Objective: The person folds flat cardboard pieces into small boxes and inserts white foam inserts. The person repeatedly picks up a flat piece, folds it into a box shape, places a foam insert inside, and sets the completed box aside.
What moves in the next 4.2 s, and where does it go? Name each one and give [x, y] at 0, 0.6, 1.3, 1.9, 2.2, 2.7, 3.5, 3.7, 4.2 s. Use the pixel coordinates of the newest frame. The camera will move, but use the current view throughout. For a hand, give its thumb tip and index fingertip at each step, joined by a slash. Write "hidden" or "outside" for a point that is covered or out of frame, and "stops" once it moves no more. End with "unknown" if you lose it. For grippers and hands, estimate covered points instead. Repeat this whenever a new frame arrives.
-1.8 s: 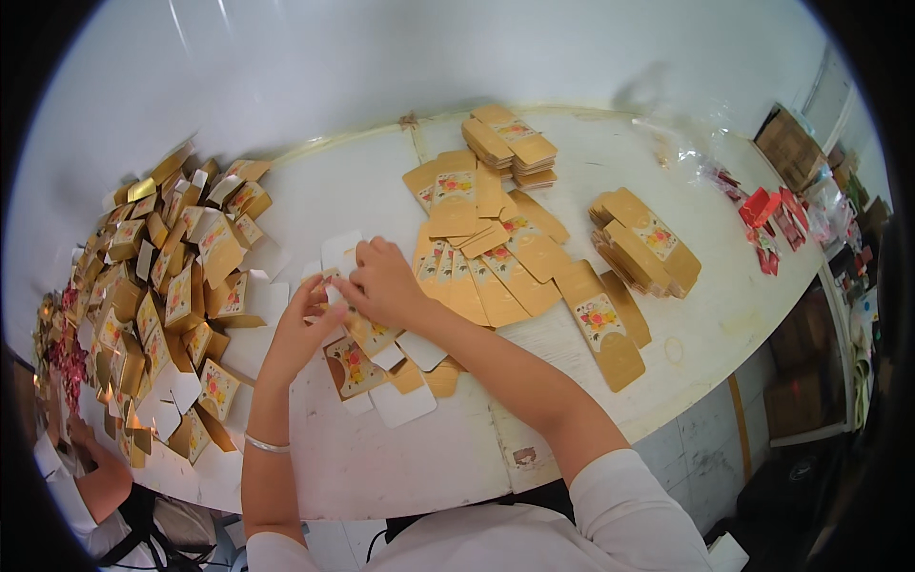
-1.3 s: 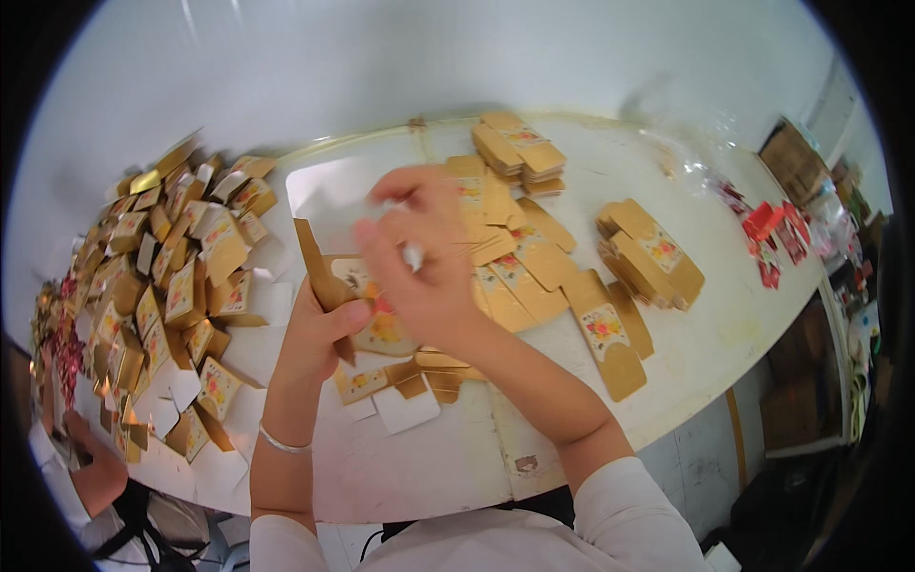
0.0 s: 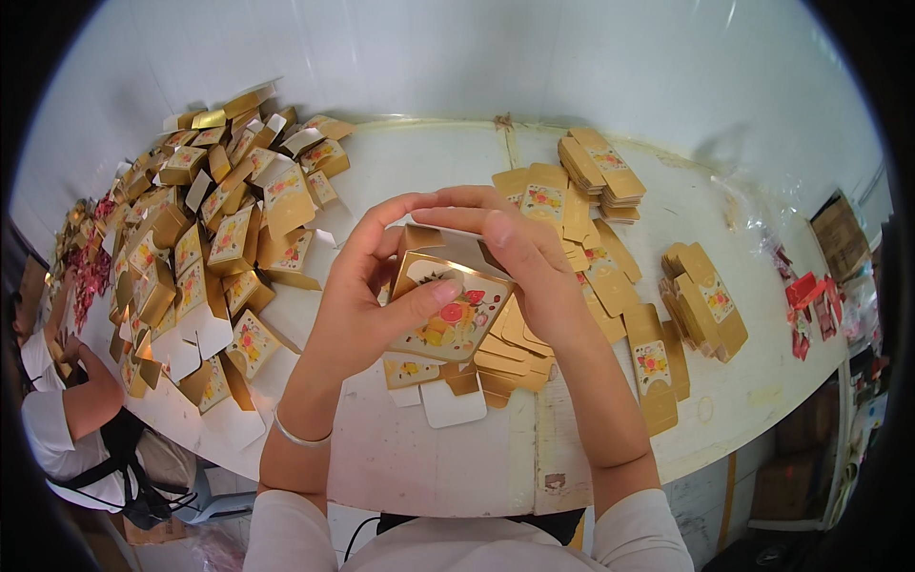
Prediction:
gold floral cardboard box: [443, 307] [443, 308] [88, 171] hidden hidden hidden hidden hidden hidden
gold floral cardboard box: [412, 370] [412, 370] [412, 370] [424, 370] [423, 346] [500, 299] [468, 296] [471, 298] [451, 297]
left hand: [454, 288]/[429, 196] [443, 280]/[420, 196] [126, 179]/[83, 149] [418, 398]/[399, 340] [418, 347]/[421, 299] [481, 297]/[439, 193] [458, 284]/[436, 198] [462, 290]/[442, 200] [448, 267]/[432, 194]
right hand: [471, 230]/[430, 212] [466, 253]/[423, 229] [465, 232]/[470, 235] [396, 311]/[419, 320] [434, 256]/[448, 285] [609, 178]/[576, 151] [487, 240]/[455, 228] [489, 237]/[464, 213] [486, 244]/[453, 222]

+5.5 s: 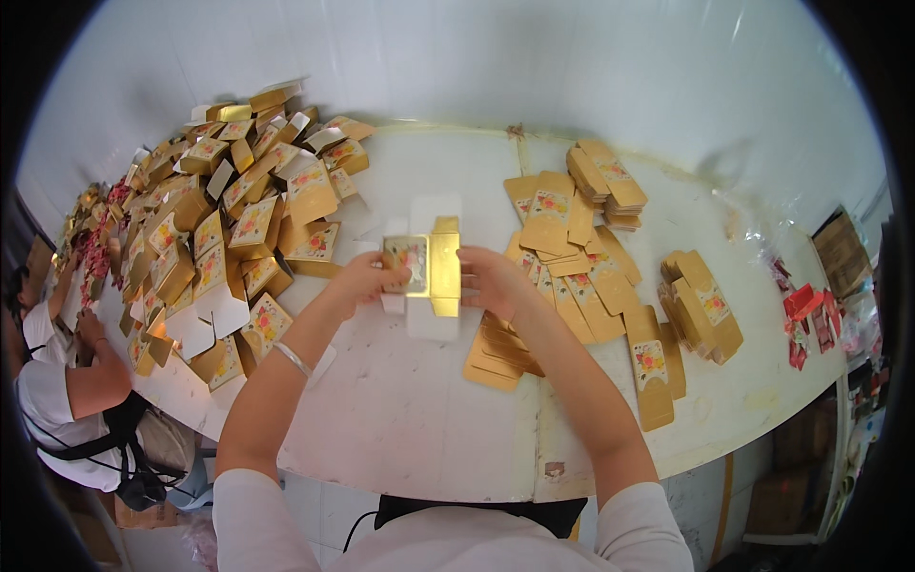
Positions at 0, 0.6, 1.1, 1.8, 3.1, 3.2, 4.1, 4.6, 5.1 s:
gold floral cardboard box: [417, 266] [493, 245] [442, 258] [438, 279] [464, 266] [477, 275] hidden hidden hidden
gold floral cardboard box: [552, 204] [552, 204] [552, 204] [552, 204] [552, 204] [552, 204] [551, 226] [579, 193] [437, 178]
left hand: [410, 276]/[396, 265] [492, 262]/[486, 219] [401, 220]/[395, 186] [379, 214]/[374, 161] [446, 234]/[440, 213] [447, 256]/[440, 227] [445, 385]/[451, 356] [458, 339]/[458, 307] [440, 203]/[344, 156]
right hand: [456, 252]/[449, 251] [499, 217]/[525, 232] [557, 185]/[550, 173] [462, 232]/[432, 213] [476, 245]/[469, 233] [494, 242]/[484, 220] [531, 268]/[550, 245] [618, 182]/[617, 204] [556, 216]/[550, 183]

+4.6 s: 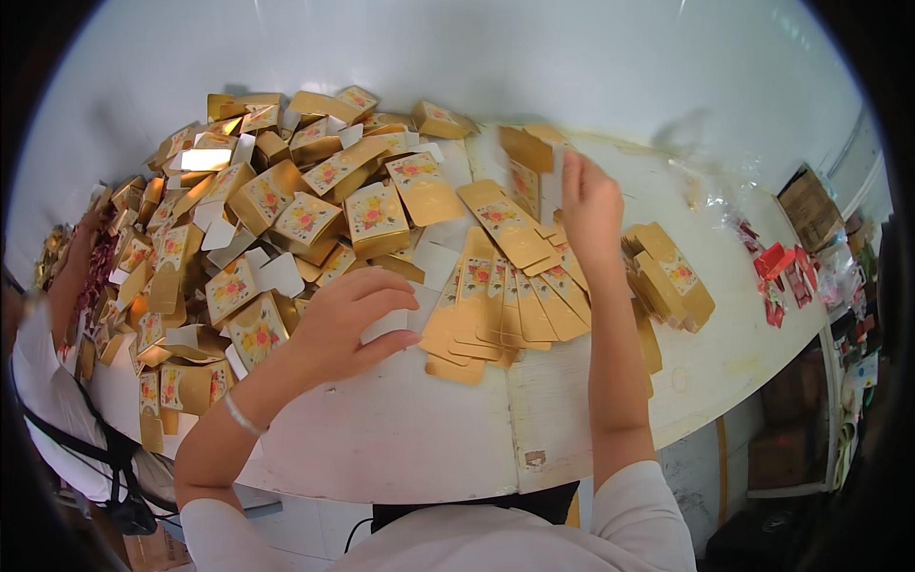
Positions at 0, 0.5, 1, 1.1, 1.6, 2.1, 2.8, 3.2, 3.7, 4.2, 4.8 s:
gold floral cardboard box: [528, 177] [376, 178] [483, 253] [478, 246] [475, 312] [470, 284] [455, 287] [445, 290] [456, 300] [331, 391] [311, 344]
gold floral cardboard box: [502, 219] [502, 219] [502, 219] [502, 219] [502, 219] [502, 219] [502, 219] [502, 219] [502, 219] [498, 221] [541, 225]
left hand: [415, 338]/[411, 306] [379, 204]/[283, 169] [473, 261]/[453, 166] [475, 259]/[453, 173] [530, 329]/[500, 206] [461, 270]/[438, 206] [446, 275]/[420, 178] [440, 270]/[413, 172] [438, 297]/[445, 258] [446, 411]/[449, 345] [451, 298]/[433, 245]
right hand: [565, 162]/[567, 184] [499, 203]/[491, 171] [525, 184]/[525, 189] [522, 184]/[521, 199] [547, 248]/[541, 280] [489, 230]/[468, 202] [484, 244]/[452, 211] [473, 251]/[443, 221] [538, 170]/[511, 172] [491, 236]/[514, 213] [560, 235]/[561, 230]

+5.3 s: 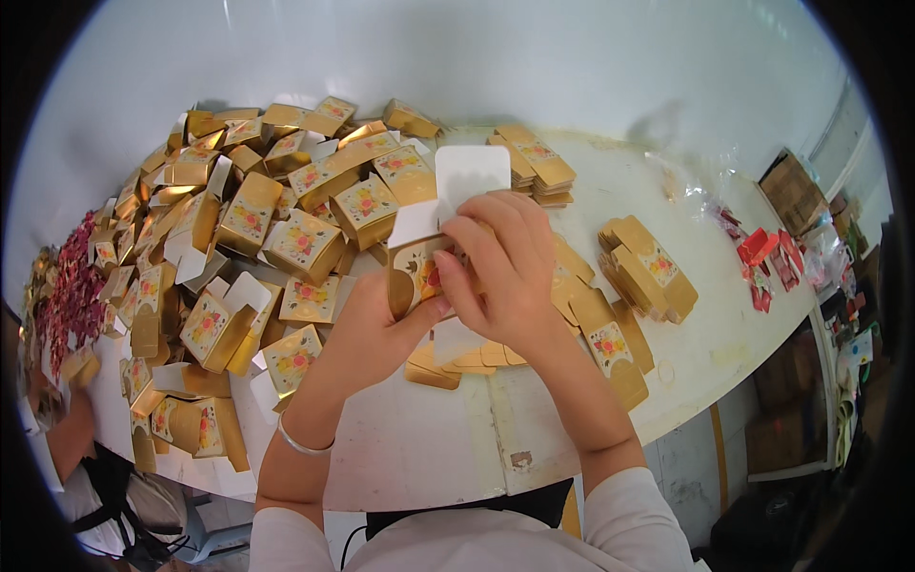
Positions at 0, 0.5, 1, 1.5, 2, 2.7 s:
gold floral cardboard box: [425, 275] [458, 347] [455, 303] [427, 306] [429, 316] [429, 321]
left hand: [450, 295]/[444, 279] [465, 370]/[474, 280] [446, 298]/[413, 226] [426, 270]/[407, 208] [433, 280]/[418, 214] [430, 273]/[420, 226]
right hand: [447, 248]/[463, 220] [460, 282]/[478, 301] [487, 214]/[446, 199] [477, 259]/[440, 245] [461, 241]/[442, 220] [455, 264]/[437, 242]

